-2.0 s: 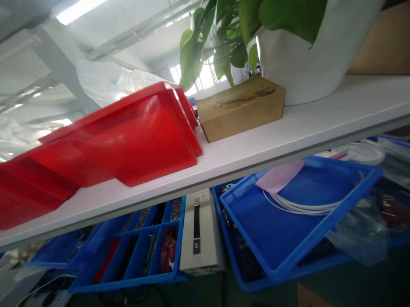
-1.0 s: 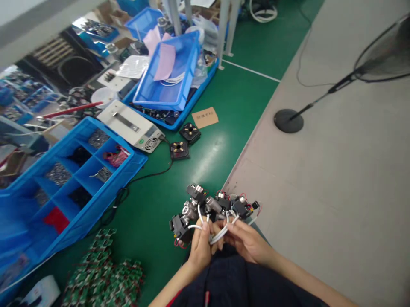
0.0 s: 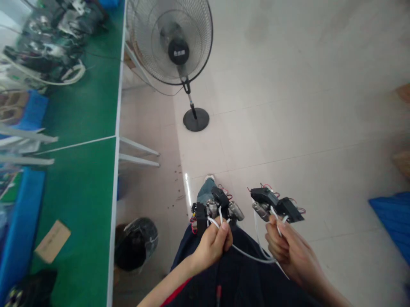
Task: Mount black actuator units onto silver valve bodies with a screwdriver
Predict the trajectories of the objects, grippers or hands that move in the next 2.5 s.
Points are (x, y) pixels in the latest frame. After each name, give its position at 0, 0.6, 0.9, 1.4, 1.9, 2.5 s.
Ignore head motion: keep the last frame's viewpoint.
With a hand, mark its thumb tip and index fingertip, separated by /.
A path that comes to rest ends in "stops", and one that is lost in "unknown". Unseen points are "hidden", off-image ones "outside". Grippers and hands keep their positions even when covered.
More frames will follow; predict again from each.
bunch of black actuator valve units with white cables: (237, 209) (265, 117) (289, 57) outside hidden hidden
left hand: (225, 221)/(228, 238) (254, 116)/(247, 125) (279, 54)/(273, 64) outside unknown
right hand: (277, 219)/(270, 224) (291, 120)/(282, 129) (315, 53)/(306, 66) outside unknown

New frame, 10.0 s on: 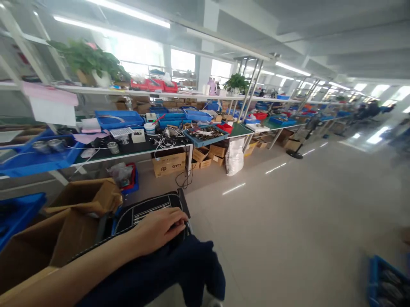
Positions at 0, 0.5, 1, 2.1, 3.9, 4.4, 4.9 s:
bunch of black actuator valve units with white cables: hidden (261, 162) (207, 140) (143, 127) (126, 114) (130, 120) (129, 122)
left hand: (184, 223)/(189, 222) (241, 173)/(239, 167) (204, 146)/(201, 138) (142, 129)/(139, 126) (114, 120)/(114, 117) (121, 130)/(119, 129) (124, 133)/(122, 125)

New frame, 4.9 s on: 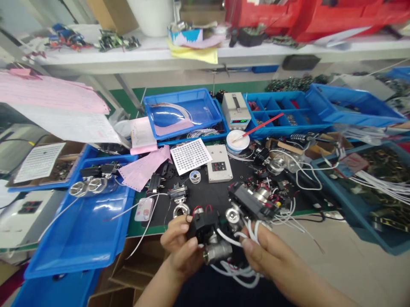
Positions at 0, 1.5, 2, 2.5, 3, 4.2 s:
bunch of black actuator valve units with white cables: (231, 222) (216, 197) (217, 197) (218, 198) (216, 195) (215, 199)
left hand: (207, 235)/(207, 229) (210, 209)/(207, 204) (211, 210)/(208, 204) (212, 210)/(209, 204) (211, 207)/(208, 202) (210, 214)/(208, 210)
right hand: (243, 237)/(247, 250) (213, 198)/(213, 204) (215, 200)/(215, 204) (216, 200)/(216, 204) (218, 198)/(217, 199) (219, 203)/(223, 204)

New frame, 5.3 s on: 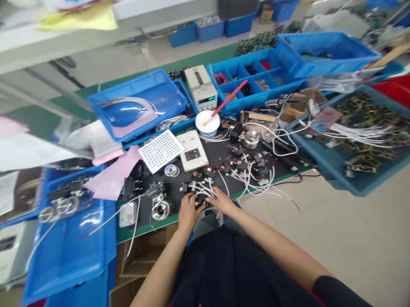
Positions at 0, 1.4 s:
bunch of black actuator valve units with white cables: (201, 188) (192, 194)
left hand: (201, 206)/(196, 197) (193, 209)/(184, 197)
right hand: (207, 200)/(208, 190) (192, 208)/(191, 209)

